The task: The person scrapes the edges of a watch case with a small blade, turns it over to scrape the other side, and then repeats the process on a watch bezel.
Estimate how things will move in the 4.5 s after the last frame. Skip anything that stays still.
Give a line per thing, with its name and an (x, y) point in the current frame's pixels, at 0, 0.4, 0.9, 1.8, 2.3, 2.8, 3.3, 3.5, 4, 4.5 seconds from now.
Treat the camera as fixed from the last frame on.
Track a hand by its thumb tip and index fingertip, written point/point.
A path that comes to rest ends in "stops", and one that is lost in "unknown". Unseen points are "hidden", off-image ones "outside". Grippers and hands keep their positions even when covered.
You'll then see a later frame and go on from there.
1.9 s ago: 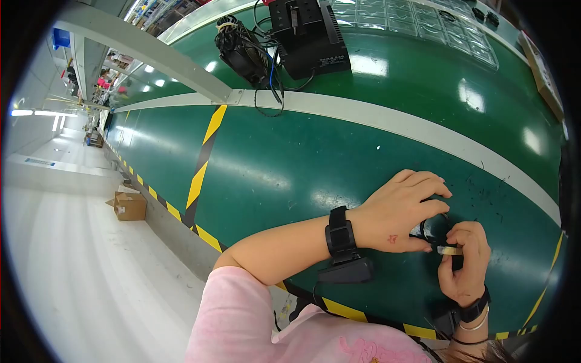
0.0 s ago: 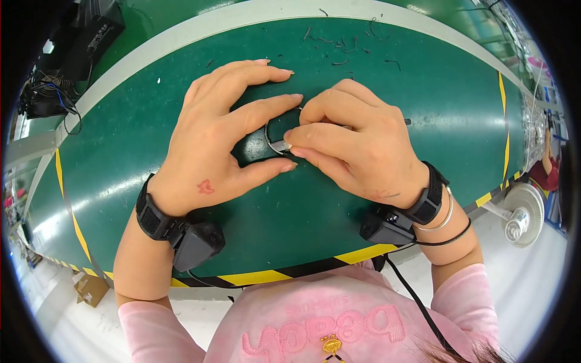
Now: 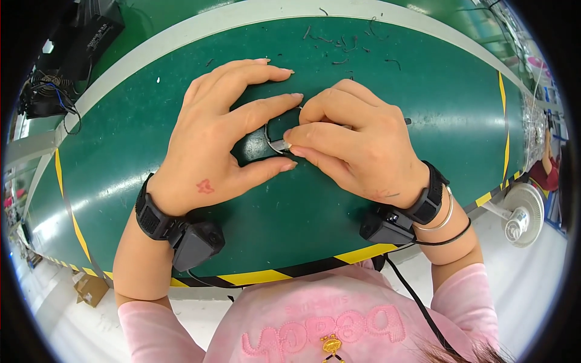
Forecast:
small scraping blade with yellow-taped handle: (285, 145) (280, 142) (284, 141) (280, 137) (278, 139) (280, 142) (277, 137) (281, 145) (278, 135) (276, 134)
left hand: (281, 163)/(290, 102) (279, 163)/(288, 103) (283, 162)/(291, 105) (282, 159)/(287, 104) (276, 153)/(286, 103) (275, 151)/(285, 105) (279, 155)/(285, 103) stops

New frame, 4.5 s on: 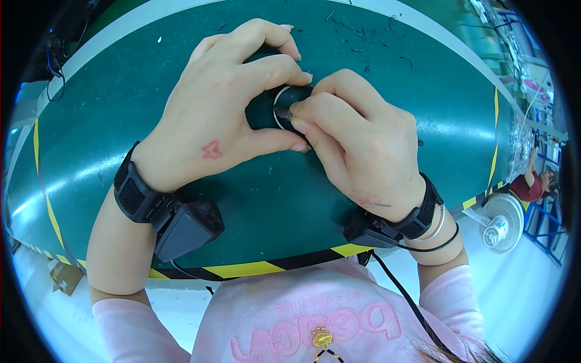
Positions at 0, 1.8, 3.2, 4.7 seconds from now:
small scraping blade with yellow-taped handle: (287, 113) (289, 117) (327, 132) (334, 79)
left hand: (282, 138)/(296, 85) (282, 137)/(292, 84) (294, 121)/(305, 68) (270, 148)/(298, 75)
right hand: (307, 122)/(302, 114) (309, 120)/(303, 114) (301, 113)/(306, 106) (348, 84)/(339, 66)

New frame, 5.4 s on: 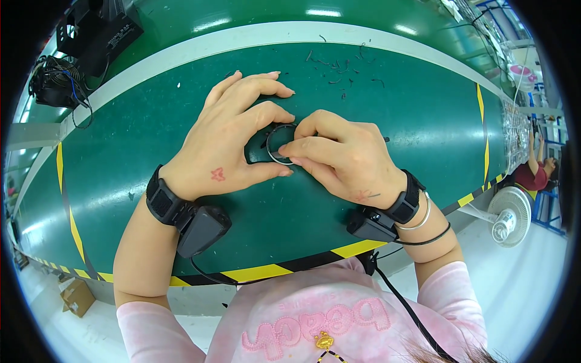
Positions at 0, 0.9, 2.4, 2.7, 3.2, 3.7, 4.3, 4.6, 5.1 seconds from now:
black watch case with silver rim: (284, 143) (282, 141) (280, 139) (281, 138) (280, 138) (281, 139) (280, 136) (280, 134) (284, 127)
small scraping blade with yellow-taped handle: (287, 157) (282, 154) (281, 154) (281, 153) (280, 154) (282, 155) (281, 151) (281, 150) (308, 158)
left hand: (276, 163)/(286, 124) (279, 172)/(285, 125) (280, 161)/(281, 121) (278, 164)/(279, 122) (277, 164)/(279, 123) (275, 163)/(278, 123) (276, 162)/(277, 121) (275, 158)/(276, 119) (282, 144)/(274, 112)
right hand: (297, 158)/(287, 154) (293, 153)/(283, 150) (293, 156)/(283, 153) (294, 156)/(283, 151) (294, 155)/(281, 150) (297, 156)/(283, 150) (296, 153)/(281, 147) (296, 152)/(282, 145) (285, 148)/(285, 135)

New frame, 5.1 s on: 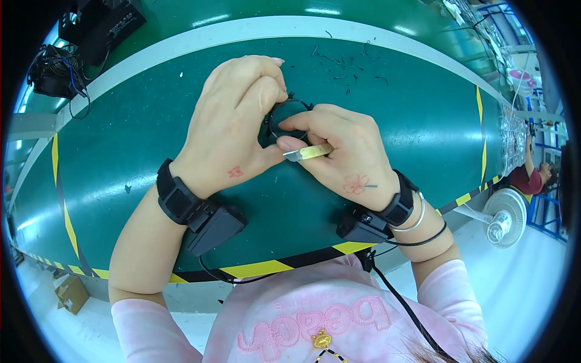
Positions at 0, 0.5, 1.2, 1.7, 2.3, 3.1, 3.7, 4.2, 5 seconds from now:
black watch case with silver rim: (289, 120) (292, 118) (294, 119) (293, 125) (289, 124) (288, 126) (296, 129) (292, 134) (290, 133)
small scraping blade with yellow-taped handle: (312, 152) (307, 156) (307, 158) (322, 142) (407, 95) (391, 86) (353, 98) (296, 146) (290, 149)
left hand: (286, 137)/(280, 104) (295, 142)/(291, 105) (286, 139)/(288, 110) (286, 140)/(288, 108) (283, 144)/(284, 104) (290, 150)/(273, 101) (282, 151)/(294, 94) (285, 154)/(289, 112) (288, 156)/(288, 116)
right hand: (289, 141)/(290, 128) (292, 140)/(290, 138) (291, 141)/(297, 138) (304, 128)/(311, 124) (368, 75)/(374, 78) (363, 66)/(371, 71) (335, 107)/(341, 91) (303, 148)/(297, 140) (299, 152)/(296, 147)

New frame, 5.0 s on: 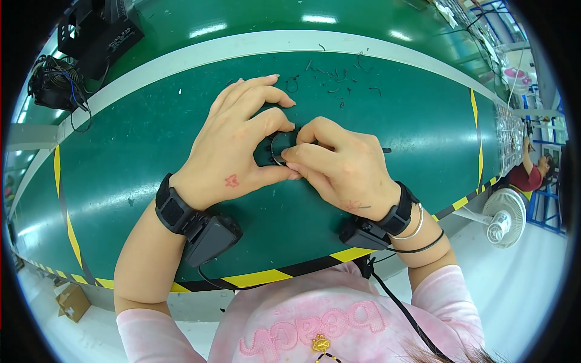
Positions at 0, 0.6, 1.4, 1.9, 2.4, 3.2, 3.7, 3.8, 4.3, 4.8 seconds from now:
black watch case with silver rim: (286, 147) (284, 143) (284, 144) (285, 144) (283, 139) (279, 140) (281, 141) (279, 139) (279, 141) (287, 128)
small scraping blade with yellow-taped handle: (286, 162) (283, 157) (283, 158) (286, 159) (282, 150) (278, 151) (280, 154) (279, 148) (278, 147) (302, 159)
left hand: (285, 169)/(283, 131) (283, 164)/(282, 131) (285, 161)/(281, 130) (284, 159)/(281, 129) (282, 155)/(278, 126) (283, 156)/(278, 127) (281, 153)/(278, 124) (282, 154)/(279, 125) (280, 151)/(278, 124) (281, 151)/(295, 115)
right hand: (295, 166)/(291, 161) (294, 161)/(288, 154) (295, 161)/(289, 155) (295, 161)/(290, 156) (293, 154)/(288, 149) (291, 154)/(287, 150) (292, 151)/(287, 149) (292, 150)/(287, 148) (287, 149)/(285, 143) (274, 146)/(285, 135)

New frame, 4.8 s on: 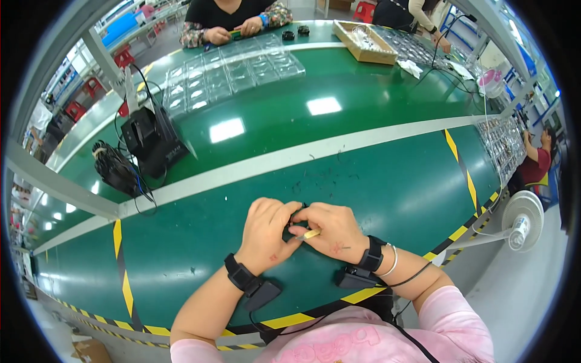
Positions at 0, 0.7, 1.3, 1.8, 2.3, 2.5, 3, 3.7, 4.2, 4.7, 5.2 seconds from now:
black watch case with silver rim: (298, 216) (296, 219) (299, 219) (298, 223) (297, 228) stops
small scraping blade with yellow-taped handle: (310, 234) (310, 233) (324, 225) (311, 216) (299, 233) (299, 236) stops
left hand: (297, 231)/(301, 207) (298, 233)/(304, 208) (301, 231)/(300, 204) (301, 237)/(295, 206) (301, 245)/(299, 211) (301, 244)/(300, 212) (302, 245)/(299, 213) (303, 246)/(299, 216) (302, 244)/(296, 215) stops
right hand: (291, 229)/(297, 221) (294, 226)/(296, 224) (303, 216)/(313, 214) (306, 222)/(307, 216) (303, 234)/(301, 232) (302, 236)/(301, 235) stops

